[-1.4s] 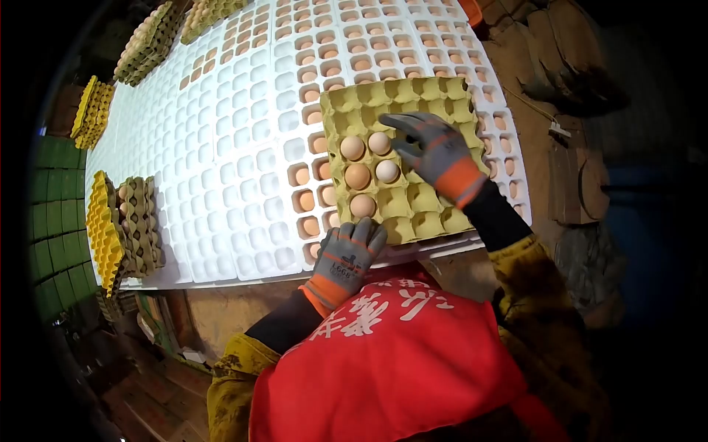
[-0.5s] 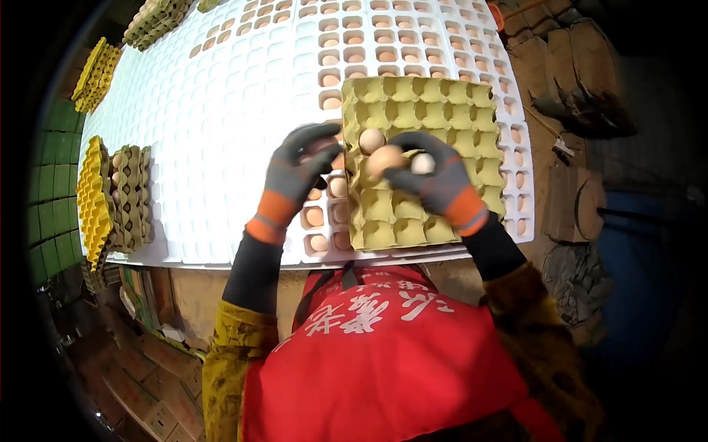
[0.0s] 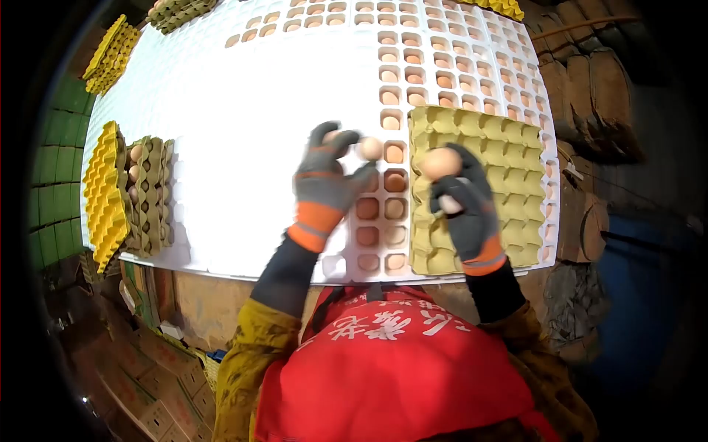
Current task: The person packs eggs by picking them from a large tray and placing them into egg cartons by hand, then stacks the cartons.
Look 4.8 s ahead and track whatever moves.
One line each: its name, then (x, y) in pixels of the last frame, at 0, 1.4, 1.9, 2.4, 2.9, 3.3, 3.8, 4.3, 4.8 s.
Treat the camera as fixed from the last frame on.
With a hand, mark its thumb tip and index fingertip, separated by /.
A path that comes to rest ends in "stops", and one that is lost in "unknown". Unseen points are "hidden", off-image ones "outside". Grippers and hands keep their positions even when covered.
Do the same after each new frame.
olive cardboard egg tray: (478, 190) (478, 190) (478, 190) (478, 190) (478, 190) (478, 190) (485, 191) (476, 107) (476, 65)
pale egg: hidden (507, 219) (517, 215) (510, 219) (334, 211) (384, 201) (497, 182) (368, 163) (293, 269)
white egg: (450, 203) (450, 203) (450, 203) (427, 222) (325, 247) (327, 240) (330, 228) (334, 210) (309, 292)
light brown egg: (371, 148) (304, 156) stops
brown egg: (440, 164) (331, 155) stops
brown egg: (332, 138) hidden (279, 159) stops
left hand: (370, 165)/(357, 138) (285, 149)/(291, 134) (468, 226)/(480, 193) (448, 216)/(464, 195) (319, 223)/(336, 203) (369, 209)/(380, 187) (497, 195)/(495, 166) (355, 189)/(373, 138) (294, 293)/(294, 267)
right hand: (446, 181)/(445, 150) (497, 226)/(517, 199) (535, 214)/(519, 197) (512, 237)/(518, 195) (398, 218)/(402, 180) (535, 223)/(551, 212) (534, 232)/(550, 212) (546, 151)/(549, 132) (377, 189)/(361, 157)

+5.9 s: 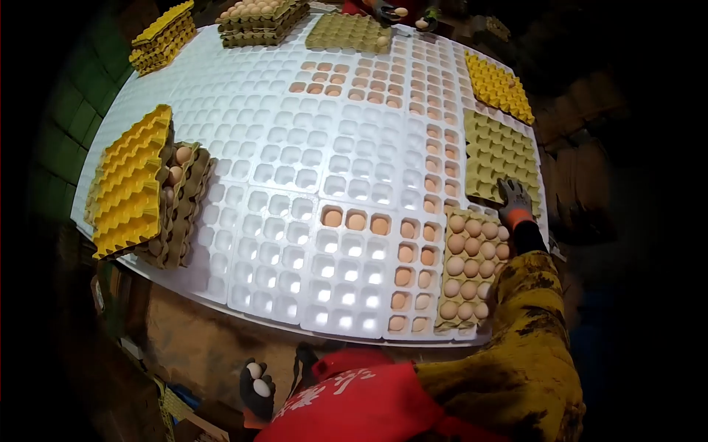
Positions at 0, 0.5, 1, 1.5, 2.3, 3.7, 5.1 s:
olive cardboard egg tray: (501, 160) (372, 34) (126, 170) (120, 190) (140, 179) stops
pale egg: (253, 370) (258, 355) (234, 426) (194, 399) (252, 343) hidden hidden
white egg: (261, 388) (267, 374) (246, 435) (204, 410) (260, 352) hidden hidden
left hand: (244, 372)/(251, 360) (253, 362)/(257, 358) (235, 429)/(229, 421) (188, 401)/(193, 392) (249, 344)/(248, 336) (261, 359)/(261, 354) (242, 383)/(248, 374)
right hand: (505, 210)/(503, 183) (365, 127)/(376, 85) (104, 245)/(97, 225) (111, 276)/(90, 266) (251, 346)/(253, 339) (250, 346)/(247, 337) (298, 407)/(298, 383)

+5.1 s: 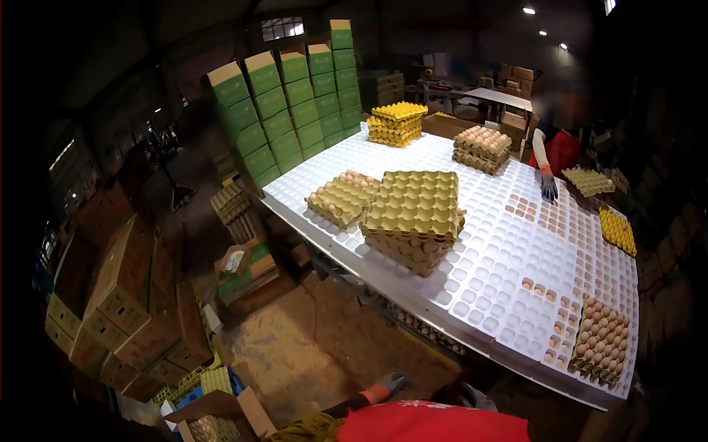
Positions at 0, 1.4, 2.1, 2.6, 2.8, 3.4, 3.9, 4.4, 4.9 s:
left hand: (406, 378)/(408, 377) (369, 342)/(370, 340) (227, 195)/(222, 191) (227, 121)/(213, 116) (222, 116)/(216, 118) (229, 116)/(226, 111) (220, 123)/(221, 120) (236, 138)/(242, 132) (325, 295)/(341, 295)
right hand: (461, 400)/(466, 385) (436, 331)/(431, 312) (259, 191)/(262, 180) (263, 94)/(270, 85) (258, 73)/(265, 64) (264, 68)/(267, 64) (258, 113)/(264, 103) (261, 216)/(270, 213) (320, 325)/(335, 327)

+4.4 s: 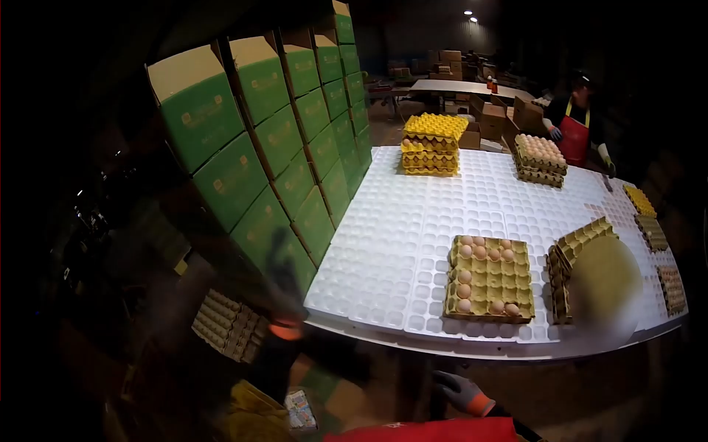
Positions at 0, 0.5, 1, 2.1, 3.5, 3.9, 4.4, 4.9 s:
handful of brown eggs: hidden hidden hidden (679, 297) (629, 237) (612, 227) stops
handful of brown eggs: hidden hidden hidden (683, 292) (642, 243) (632, 237) stops
left hand: (268, 256)/(269, 232) (603, 395)/(607, 384) (653, 333)/(652, 328) (681, 298)/(680, 291) (634, 237)/(630, 232) (619, 231)/(615, 224) (618, 226)/(617, 219) (670, 288)/(671, 280)
right hand: (437, 388)/(435, 371) (596, 416)/(596, 407) (662, 356)/(662, 347) (688, 288)/(684, 285) (646, 243)/(645, 236) (634, 227)/(629, 226) (659, 242)/(658, 236) (677, 285)/(675, 277)

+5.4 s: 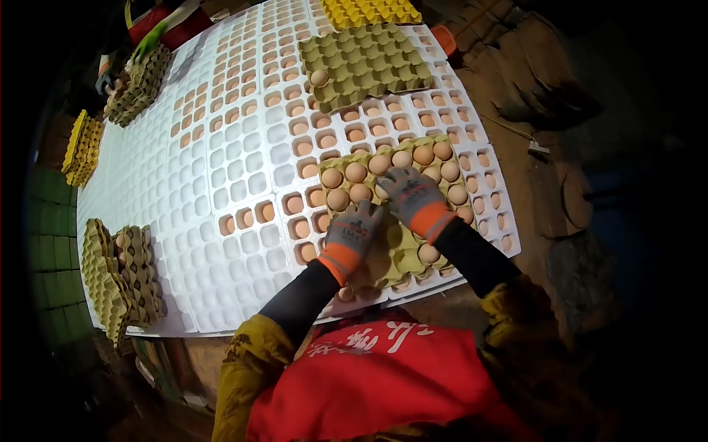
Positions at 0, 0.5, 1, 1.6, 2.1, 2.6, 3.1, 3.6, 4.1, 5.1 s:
handful of brown eggs: (356, 206) (327, 180) (203, 159) (178, 145) (191, 151) (191, 151) (191, 151) (191, 151) (191, 151) hidden
handful of brown eggs: (393, 182) (386, 161) (286, 133) (270, 107) (256, 125) (256, 125) (256, 125) (256, 125) (256, 125) hidden
handful of brown eggs: hidden hidden hidden hidden hidden hidden (400, 216) (354, 175) (344, 167) (191, 163)
handful of brown eggs: hidden hidden hidden hidden hidden (439, 246) (424, 208) (416, 174) (414, 148) (265, 131)
left hand: (368, 229)/(372, 211) (331, 200)/(334, 185) (208, 164)/(199, 152) (181, 141)/(176, 132) (213, 155)/(212, 140) (391, 250)/(396, 222) (393, 216)/(395, 203) (357, 194)/(359, 171) (343, 175)/(339, 157) (188, 168)/(189, 156)
right hand: (389, 201)/(383, 180) (386, 180)/(376, 148) (263, 141)/(265, 118) (251, 94)/(252, 86) (361, 141)/(362, 120) (435, 266)/(421, 246) (432, 215)/(427, 195) (421, 192)/(414, 169) (410, 153)/(411, 138) (260, 134)/(254, 119)

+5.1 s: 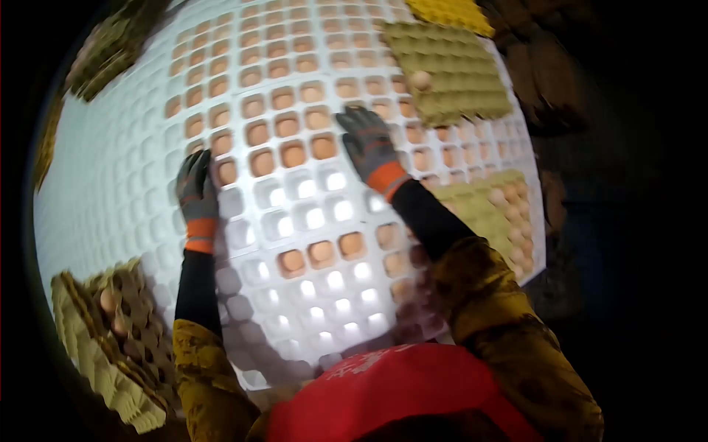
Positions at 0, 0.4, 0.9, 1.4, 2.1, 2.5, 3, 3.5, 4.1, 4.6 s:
handful of brown eggs: (345, 133) (323, 146) (323, 146) (323, 146) (323, 146) (323, 146) hidden hidden hidden hidden
handful of brown eggs: hidden (534, 259) (533, 260) (533, 256) (518, 240) (252, 200) (198, 186) (240, 200) stops
handful of brown eggs: hidden (535, 276) (536, 268) (541, 249) (551, 219) (311, 184) (355, 167) (334, 176) stops
brown egg: (434, 190) (434, 190) (434, 190) (434, 190) (434, 190) (434, 190) (434, 190) (434, 190) (434, 212) (481, 194)
pale egg: (497, 196) (497, 196) (497, 196) (497, 196) (497, 196) (497, 196) (497, 196) (497, 196) (497, 196) (511, 173)
light brown egg: hidden (523, 207) (523, 207) (523, 207) (523, 207) (523, 207) (523, 207) (534, 209) (545, 212) (543, 217)
brown egg: (520, 187) (520, 187) (520, 187) (520, 187) (520, 187) (520, 187) (520, 187) (520, 187) (520, 187) (537, 212)
left hand: (203, 172)/(206, 153) (359, 217)/(363, 191) (529, 284)/(534, 270) (529, 262)/(531, 243) (518, 252)/(510, 228) (263, 206)/(247, 190) (195, 192)/(186, 170) (236, 198)/(223, 173) (462, 202)/(463, 191) (518, 177)/(513, 158)
right hand: (344, 138)/(339, 114) (542, 250)/(546, 231) (539, 276)/(540, 261) (539, 258)/(544, 235) (553, 227)/(551, 209) (312, 202)/(310, 170) (352, 161)/(345, 141) (530, 213)/(530, 195) (555, 203)/(549, 191) (542, 227)/(541, 206)

